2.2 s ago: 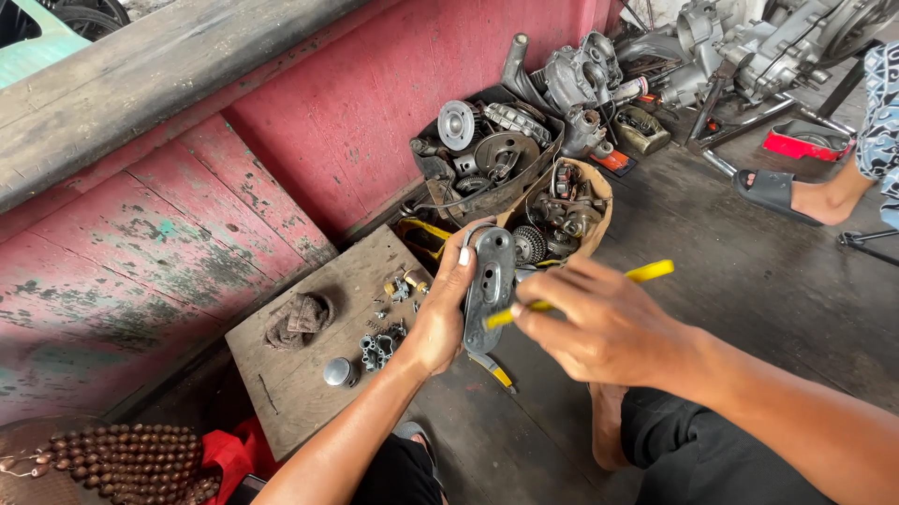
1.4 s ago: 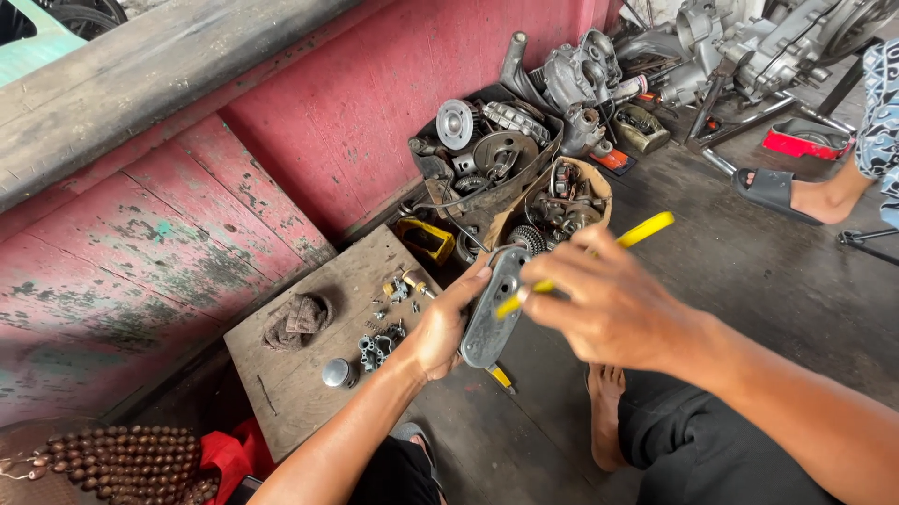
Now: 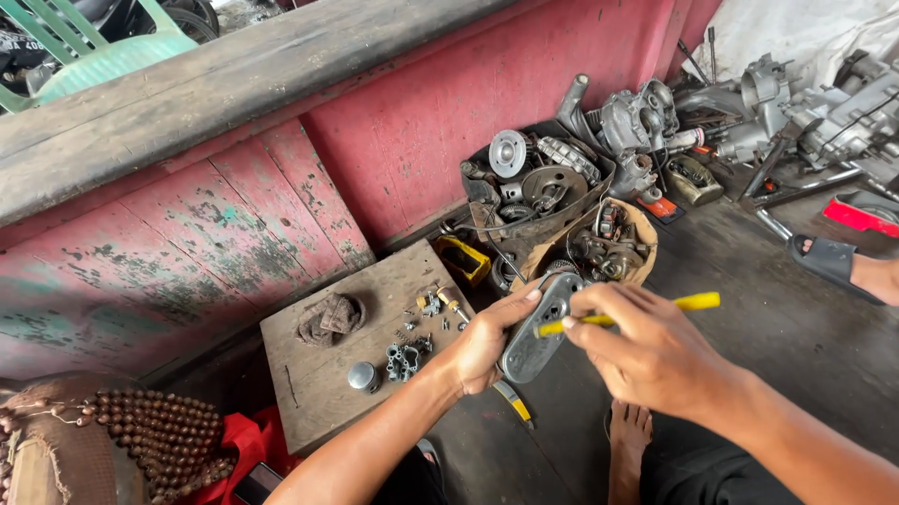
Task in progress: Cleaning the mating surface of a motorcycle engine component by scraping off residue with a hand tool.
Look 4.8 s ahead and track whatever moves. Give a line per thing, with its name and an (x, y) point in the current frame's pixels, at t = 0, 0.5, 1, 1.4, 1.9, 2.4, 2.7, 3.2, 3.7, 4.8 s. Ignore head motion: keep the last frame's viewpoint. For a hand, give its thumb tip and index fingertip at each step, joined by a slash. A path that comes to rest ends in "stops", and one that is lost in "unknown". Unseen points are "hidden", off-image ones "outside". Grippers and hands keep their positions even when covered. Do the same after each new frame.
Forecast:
yellow toothbrush: (628, 314) (604, 339) (604, 333) (596, 350) (618, 320) (594, 345) (591, 350) (609, 318) (589, 356) (601, 344)
left hand: (541, 294)/(571, 280) (540, 296)/(569, 288) (526, 294)/(560, 283) (531, 297)/(565, 273) (530, 298)/(560, 277) (530, 300)/(558, 298) (530, 297)/(560, 292) (526, 299)/(560, 285) (522, 293)/(555, 273) (531, 314)/(568, 291)
right hand: (582, 328)/(577, 329) (555, 349)/(564, 359) (552, 347)/(553, 346) (548, 362)/(548, 366) (574, 325)/(572, 326) (544, 359)/(546, 358) (545, 363)/(540, 360) (568, 327)/(559, 320) (547, 364)/(537, 355) (562, 361)/(549, 360)

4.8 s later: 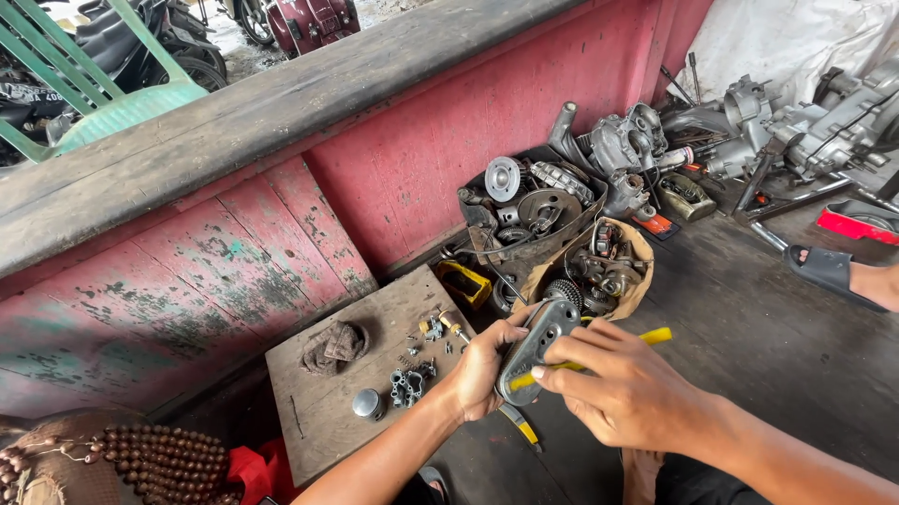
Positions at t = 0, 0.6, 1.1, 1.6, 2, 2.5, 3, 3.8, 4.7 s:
yellow toothbrush: (590, 358) (598, 321) (591, 317) (599, 305) (596, 310) (577, 339) (586, 319) (582, 326) (594, 314)
left hand: (524, 332)/(559, 308) (535, 329)/(561, 309) (531, 326)/(563, 311) (531, 324)/(561, 308) (529, 323)/(558, 306) (531, 325)/(561, 306) (532, 325)/(558, 304) (527, 316)/(554, 304) (524, 311)/(555, 297)
right hand: (554, 376)/(541, 376) (565, 350)/(559, 361) (561, 349)/(553, 356) (579, 329)/(566, 345) (579, 337)/(560, 348) (552, 373)/(548, 383) (564, 350)/(552, 361) (559, 359)/(550, 368) (572, 339)/(564, 356)

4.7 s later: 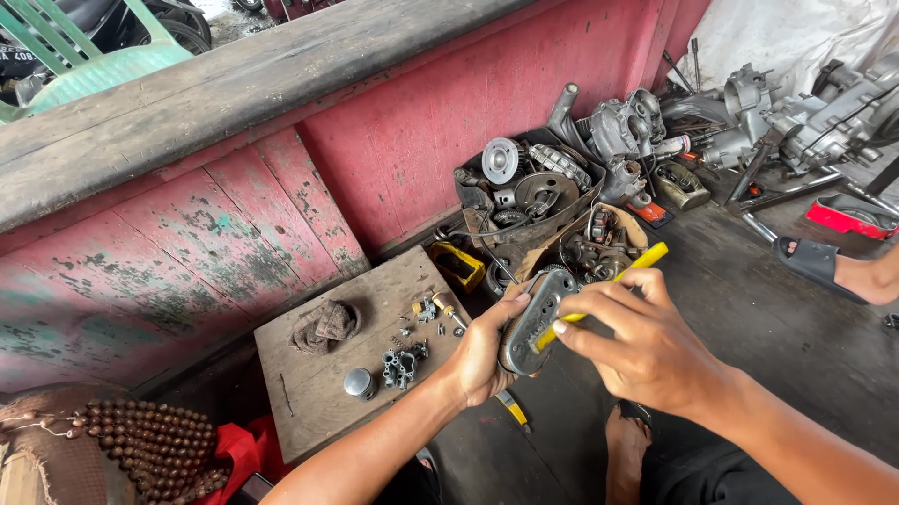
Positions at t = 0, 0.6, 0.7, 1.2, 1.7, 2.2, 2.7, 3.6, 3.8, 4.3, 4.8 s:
yellow toothbrush: (600, 297) (573, 331) (589, 307) (601, 297) (581, 328) (576, 330) (595, 304) (605, 302) (587, 315) (611, 292) (602, 310)
right hand: (577, 322)/(568, 339) (551, 372)/(543, 377) (570, 338)/(555, 347) (573, 326)/(561, 334) (563, 369)/(547, 371) (556, 378)/(543, 379) (576, 336)/(562, 346) (576, 333)/(566, 340) (576, 353)/(554, 360) (589, 317)/(574, 332) (576, 342)/(564, 349)

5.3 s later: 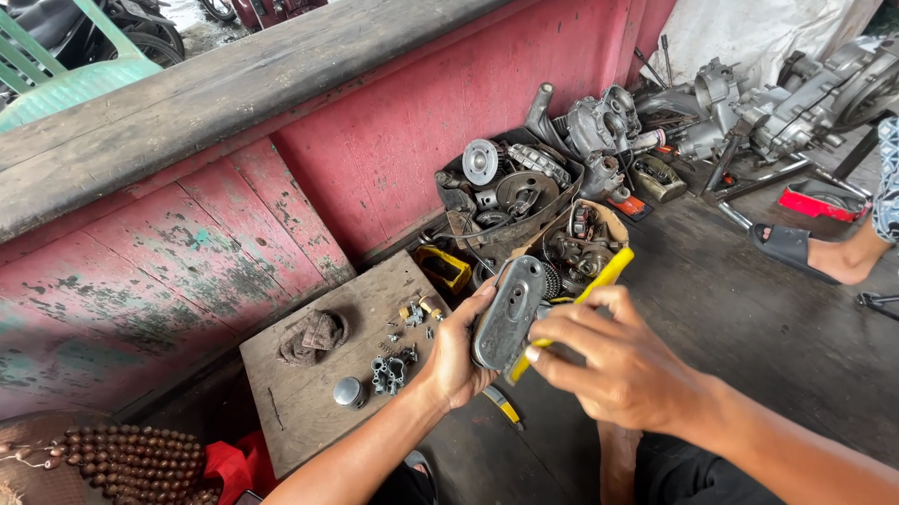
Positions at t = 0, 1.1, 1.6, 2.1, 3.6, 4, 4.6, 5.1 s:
yellow toothbrush: (569, 314) (596, 292) (587, 306) (593, 295) (608, 286) (603, 293) (621, 274) (606, 287)
right hand: (555, 351)/(541, 359) (577, 321)/(563, 331) (567, 337)/(555, 347) (573, 327)/(562, 338) (585, 312)/(569, 321) (580, 321)/(569, 331) (589, 296)/(578, 307) (583, 314)/(570, 328)

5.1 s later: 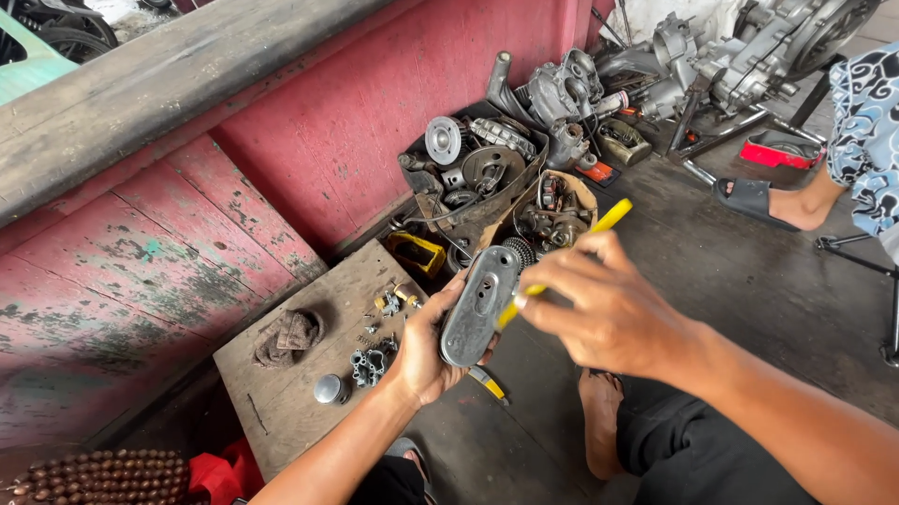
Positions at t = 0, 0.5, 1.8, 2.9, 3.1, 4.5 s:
grey oval metal air filter: (480, 307) (482, 312) (493, 319) (490, 317) (484, 315) (499, 340)
yellow toothbrush: (562, 265) (587, 244) (584, 251) (568, 271) (567, 272) (558, 254)
left hand: (458, 284)/(491, 261) (462, 287)/(499, 264) (478, 294)/(495, 257) (472, 292)/(492, 246) (464, 292)/(482, 250) (476, 334)/(483, 292)
right hand: (542, 295)/(529, 311) (553, 268)/(541, 281) (550, 279)/(545, 291) (536, 298)/(533, 308) (538, 298)/(532, 314) (520, 297)/(527, 294)

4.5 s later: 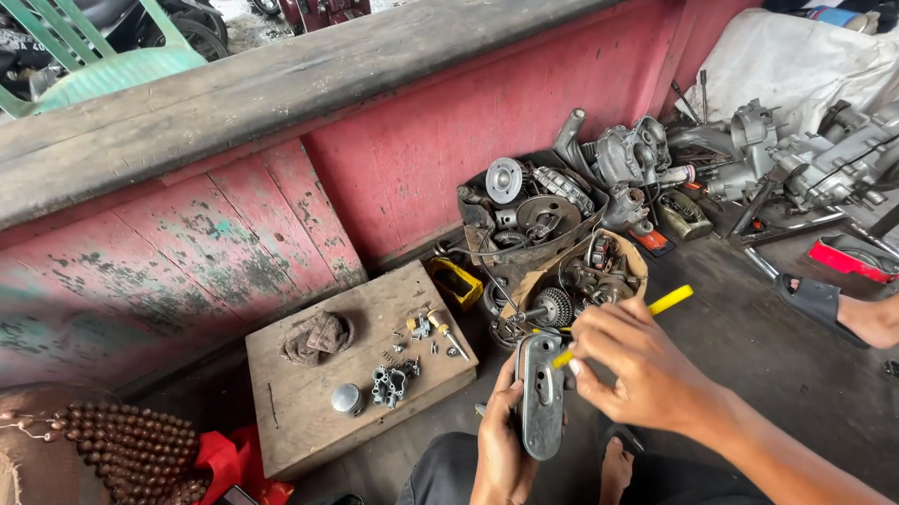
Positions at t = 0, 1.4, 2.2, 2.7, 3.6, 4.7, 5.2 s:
grey oval metal air filter: (541, 396) (518, 407) (523, 412) (525, 416) (516, 415) (520, 418) (524, 417)
yellow toothbrush: (621, 327) (598, 324) (601, 332) (609, 323) (621, 322) (617, 328) (608, 335)
left hand: (519, 385)/(532, 344) (494, 402)/(516, 362) (499, 403)/(525, 369) (500, 406)/(534, 377) (490, 399)/(540, 387) (496, 398)/(525, 366) (498, 397)/(523, 363)
right hand: (573, 361)/(581, 359) (540, 369)/(563, 358) (530, 379)/(568, 359) (532, 364)/(577, 351) (556, 349)/(593, 346) (549, 362)/(579, 353) (534, 375)/(572, 365)

